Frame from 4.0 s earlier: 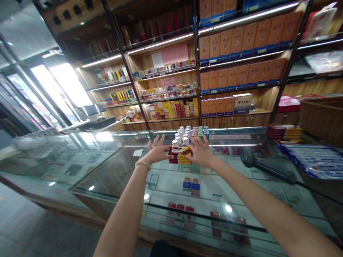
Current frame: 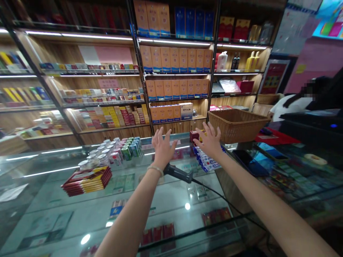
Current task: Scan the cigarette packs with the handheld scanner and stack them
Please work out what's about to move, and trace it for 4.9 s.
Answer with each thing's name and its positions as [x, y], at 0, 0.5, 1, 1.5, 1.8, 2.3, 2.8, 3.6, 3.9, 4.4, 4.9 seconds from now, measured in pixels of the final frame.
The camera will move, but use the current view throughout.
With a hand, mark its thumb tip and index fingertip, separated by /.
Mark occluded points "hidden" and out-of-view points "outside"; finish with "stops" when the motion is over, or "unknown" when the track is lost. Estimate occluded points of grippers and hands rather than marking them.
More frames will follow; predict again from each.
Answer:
red and yellow flat pack: [196, 132] [196, 132] [196, 132] [196, 132] [196, 132] [199, 132] [200, 134] [199, 127] [193, 122] [164, 129] [151, 145]
left hand: [175, 140]/[170, 131] [193, 138]/[187, 130] [197, 141]/[190, 142] [199, 143]/[194, 145] [199, 144]/[195, 145] [199, 144]/[194, 142] [200, 145]/[192, 139] [196, 139]/[187, 127] [188, 132]/[181, 122] [155, 138]/[149, 129] [140, 156]/[135, 147]
right hand: [195, 139]/[196, 129] [205, 137]/[206, 130] [205, 141]/[210, 140] [204, 142]/[209, 142] [204, 142]/[209, 143] [205, 141]/[209, 143] [205, 140]/[209, 139] [209, 133]/[210, 128] [205, 128]/[205, 124] [177, 135]/[176, 131] [162, 151]/[162, 147]

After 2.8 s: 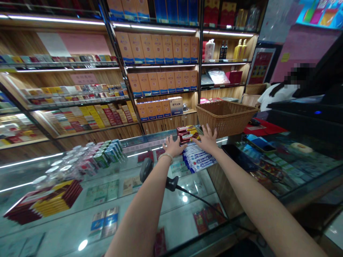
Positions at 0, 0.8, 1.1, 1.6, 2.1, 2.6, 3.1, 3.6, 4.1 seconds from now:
red and yellow flat pack: [187, 131] [184, 124] [177, 120] [141, 130] [128, 151] [132, 155] [132, 158] [129, 164] [142, 174]
left hand: [187, 144]/[179, 137] [182, 138]/[170, 126] [171, 132]/[162, 121] [129, 144]/[120, 133] [114, 166]/[106, 156] [117, 170]/[109, 160] [131, 174]/[112, 155] [126, 174]/[116, 159] [135, 182]/[131, 164]
right hand: [193, 139]/[197, 137] [195, 131]/[196, 125] [190, 126]/[189, 121] [155, 137]/[155, 132] [139, 158]/[140, 152] [140, 157]/[145, 157] [139, 158]/[144, 161] [130, 168]/[128, 170] [140, 178]/[132, 158]

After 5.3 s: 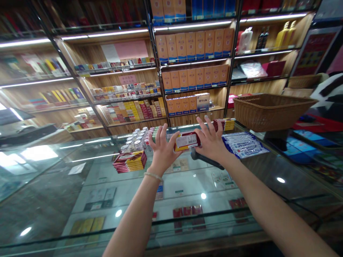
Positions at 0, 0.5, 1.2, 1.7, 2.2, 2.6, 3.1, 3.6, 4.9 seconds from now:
red and yellow flat pack: [187, 141] [183, 139] [178, 138] stops
dark gray handheld barcode scanner: [205, 158] [205, 158] [201, 152] [201, 145] [195, 152] [196, 152] [196, 151] [199, 150] [202, 159]
left hand: [183, 150]/[178, 133] [177, 146]/[172, 134] [174, 146]/[168, 134] stops
right hand: [196, 144]/[195, 132] [191, 149]/[194, 128] [197, 160]/[202, 150] [201, 153]/[203, 147] [193, 164]/[192, 157] [195, 165]/[193, 157] [197, 162]/[196, 150] [200, 156]/[199, 147] [192, 145]/[193, 130]

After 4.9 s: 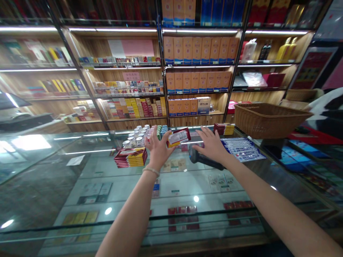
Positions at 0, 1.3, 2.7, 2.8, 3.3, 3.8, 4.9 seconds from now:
red and yellow flat pack: [178, 137] [186, 143] [188, 140] [188, 139] [187, 138] [189, 136] [160, 140]
left hand: [176, 146]/[170, 133] [181, 150]/[179, 134] [180, 139]/[181, 141] [177, 137]/[179, 140] [175, 136]/[176, 138] [182, 147]/[173, 125] [149, 149]/[147, 133]
right hand: [193, 146]/[195, 132] [189, 153]/[189, 136] [188, 148]/[190, 131] [190, 146]/[194, 129] [194, 146]/[197, 133] [195, 144]/[199, 132] [169, 148]/[171, 134]

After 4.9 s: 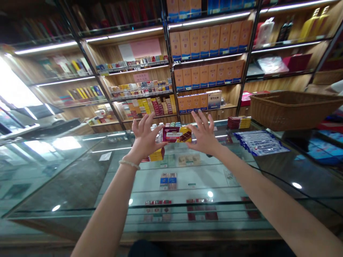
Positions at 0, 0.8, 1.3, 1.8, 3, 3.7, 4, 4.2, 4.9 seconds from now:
red and yellow flat pack: [177, 134] [153, 147] [152, 148] [151, 148] [147, 145] stops
left hand: [168, 143]/[165, 128] [145, 153]/[144, 144] [143, 154]/[142, 148] [143, 154]/[142, 143] [182, 129]/[176, 118] [200, 133]/[196, 126] [199, 132]/[195, 125] [198, 132]/[195, 126] [224, 112]/[219, 103]
right hand: [186, 142]/[187, 129] [160, 152]/[162, 143] [157, 153]/[159, 145] [157, 153]/[159, 144] [196, 136]/[195, 123] [215, 133]/[215, 126] [225, 124]/[224, 117] [234, 119]/[234, 112] [249, 114]/[249, 106]

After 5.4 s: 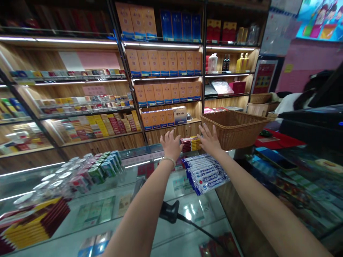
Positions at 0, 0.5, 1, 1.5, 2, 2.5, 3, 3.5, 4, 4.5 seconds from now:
red and yellow flat pack: [190, 139] [190, 139] [189, 139] [171, 136] [144, 155] [127, 176] [125, 190] [123, 188] [126, 188] [122, 185]
left hand: [182, 144]/[181, 137] [182, 146]/[183, 143] [180, 142]/[182, 142] [159, 140]/[160, 139] [126, 162]/[128, 158] [104, 187]/[108, 182] [124, 206]/[119, 182] [118, 203]/[112, 182] [118, 201]/[115, 179] [123, 198]/[117, 184]
right hand: [201, 144]/[197, 136] [202, 143]/[197, 139] [200, 140]/[197, 140] [185, 135]/[184, 136] [159, 157]/[158, 156] [143, 178]/[142, 178] [143, 190]/[139, 191] [142, 192]/[137, 184] [140, 198]/[141, 174] [134, 199]/[131, 180]

